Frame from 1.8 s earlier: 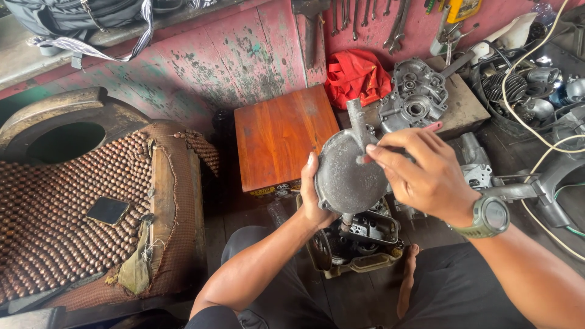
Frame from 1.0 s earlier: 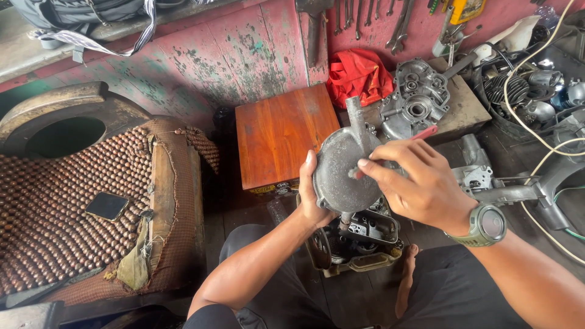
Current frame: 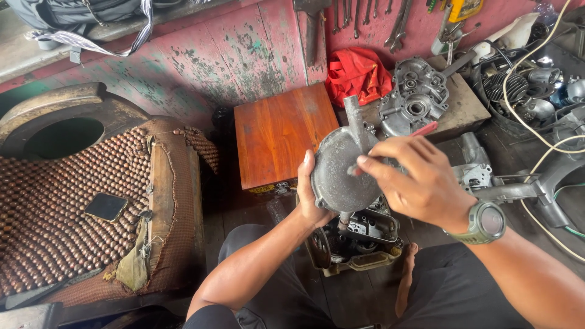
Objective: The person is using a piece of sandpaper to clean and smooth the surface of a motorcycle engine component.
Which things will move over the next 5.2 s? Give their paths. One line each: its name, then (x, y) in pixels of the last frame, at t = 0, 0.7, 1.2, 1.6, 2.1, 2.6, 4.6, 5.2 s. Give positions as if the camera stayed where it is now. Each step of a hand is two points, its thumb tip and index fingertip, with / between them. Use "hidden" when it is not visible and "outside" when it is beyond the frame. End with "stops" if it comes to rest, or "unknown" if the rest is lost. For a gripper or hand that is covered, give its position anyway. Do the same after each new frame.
round gray metal engine cover: (347, 171) (344, 172) (339, 168) (334, 171) (262, 150) (221, 144) (228, 134) (233, 137)
thin red sanding tool with gray tip: (394, 148) (389, 147) (376, 148) (373, 152) (357, 161) (321, 151) (325, 121) (312, 153)
red gasket packet: hidden hidden hidden hidden hidden hidden (264, 150) (279, 157)
left hand: (303, 155)/(359, 151) (300, 155)/(354, 149) (293, 158)/(348, 147) (283, 160)/(341, 148) (219, 153)/(259, 122) (189, 138)/(214, 124) (205, 125)/(241, 126) (199, 129)/(229, 129)
right hand: (375, 161)/(360, 161) (369, 161)/(353, 160) (354, 162)/(341, 162) (349, 165)/(340, 166) (341, 163)/(336, 156) (304, 171)/(302, 153) (302, 119)/(306, 113) (301, 162)/(311, 158)

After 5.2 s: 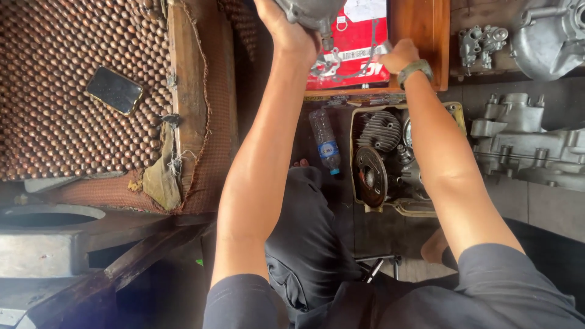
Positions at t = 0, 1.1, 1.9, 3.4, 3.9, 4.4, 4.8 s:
round gray metal engine cover: (311, 7) (307, 13) outside (294, 32) (312, 50) (321, 66) (320, 62)
thin red sanding tool with gray tip: (391, 48) (482, 18) hidden (505, 73) (564, 39) outside outside
orange wooden box lid: hidden hidden outside (392, 27) stops
red gasket packet: (349, 48) (422, 33) (426, 36) (426, 36) hidden hidden hidden
reddish sandpaper roll: hidden (353, 14) (357, 5) (482, 63) outside outside hidden
left hand: outside outside outside (259, 1)/(282, 22) (288, 23)/(305, 36) (294, 44)/(316, 59) (291, 46)/(324, 55)
right hand: (372, 59)/(387, 57) (471, 24)/(483, 30) (364, 2)/(372, 13) (479, 65)/(482, 68) unknown

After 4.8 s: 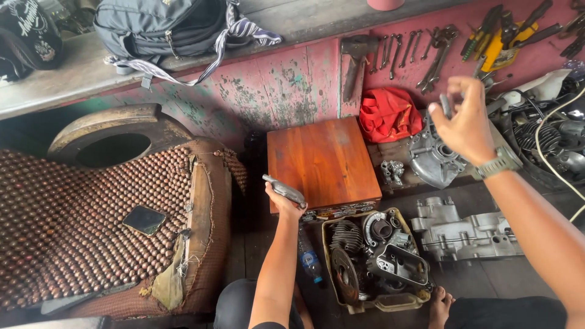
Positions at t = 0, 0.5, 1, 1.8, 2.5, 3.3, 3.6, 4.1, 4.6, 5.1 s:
round gray metal engine cover: (287, 191) (352, 169) (378, 186) (380, 191) (385, 195) stops
thin red sanding tool with gray tip: (447, 107) (408, 169) (418, 186) (415, 185) (421, 181) (422, 187) (423, 182) (421, 189) (431, 178) (416, 194)
left hand: (267, 183)/(290, 187) (330, 143)/(350, 147) (348, 167)/(381, 163) (348, 178)/(385, 173) (350, 178)/(391, 167) (348, 180)/(391, 171) (349, 180)/(393, 171) (348, 182)/(388, 175) (351, 182)/(396, 174) (348, 183)/(389, 176)
right hand: (432, 105)/(450, 82) (414, 177)/(410, 164) (403, 190)/(394, 179) (400, 194)/(393, 187) (412, 189)/(404, 186) (406, 195)/(399, 195) (411, 190)/(407, 192) (407, 197)/(401, 202) (416, 187)/(410, 190) (405, 202)/(396, 205)

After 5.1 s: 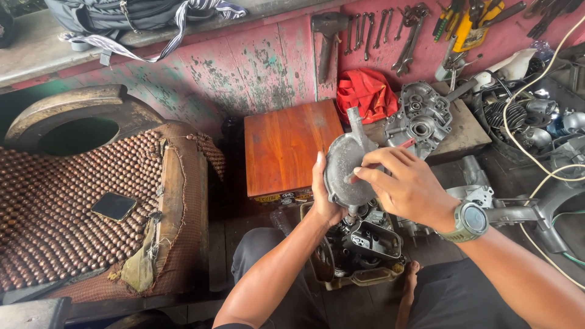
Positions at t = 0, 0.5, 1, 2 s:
thin red sanding tool with gray tip: (381, 161) (390, 146) (379, 162) (379, 159)
right hand: (372, 171)/(362, 173) (375, 159)/(368, 160) (367, 172)/(360, 172) (370, 170)/(362, 171)

